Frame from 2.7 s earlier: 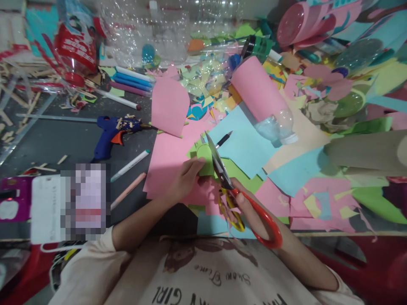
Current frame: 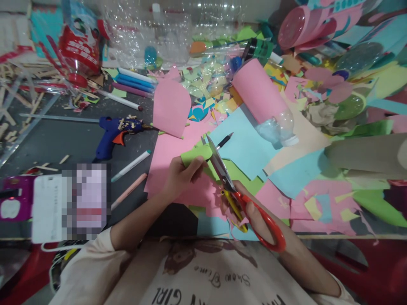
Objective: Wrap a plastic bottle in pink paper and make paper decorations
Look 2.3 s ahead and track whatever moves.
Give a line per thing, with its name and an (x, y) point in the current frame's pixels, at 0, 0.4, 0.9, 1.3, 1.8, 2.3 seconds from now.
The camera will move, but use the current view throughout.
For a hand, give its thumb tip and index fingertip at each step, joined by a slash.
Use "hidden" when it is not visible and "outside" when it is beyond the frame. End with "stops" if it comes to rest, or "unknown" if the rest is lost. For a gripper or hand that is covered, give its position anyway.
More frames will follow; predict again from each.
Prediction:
scissors with red and yellow handles: (231, 188) (231, 186) (232, 186) (232, 187) (231, 187) (257, 178)
small folded green paper piece: (196, 155) (196, 154) (194, 152) (192, 150) (189, 147) (180, 141)
left hand: (209, 155)/(206, 171) (203, 158)/(202, 171) (200, 154)/(200, 167) (196, 151)/(194, 170) (193, 148)/(190, 165) (183, 140)/(179, 154)
right hand: (245, 202)/(222, 199) (244, 199)/(220, 194) (243, 201)/(221, 193) (241, 202)/(222, 195) (240, 207)/(221, 194) (247, 190)/(245, 179)

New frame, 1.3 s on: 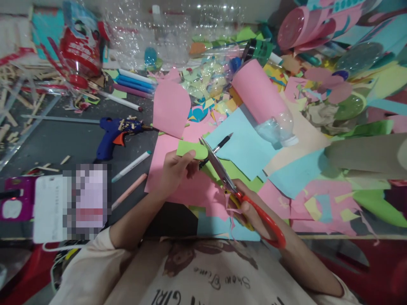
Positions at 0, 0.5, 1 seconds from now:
scissors with red and yellow handles: (231, 187) (230, 188) (257, 178)
small folded green paper piece: (192, 150) (189, 148) (180, 142)
left hand: (196, 151)/(194, 170) (193, 148)/(190, 165) (183, 141)/(179, 154)
right hand: (240, 202)/(222, 196) (239, 207)/(221, 195) (246, 190)/(245, 180)

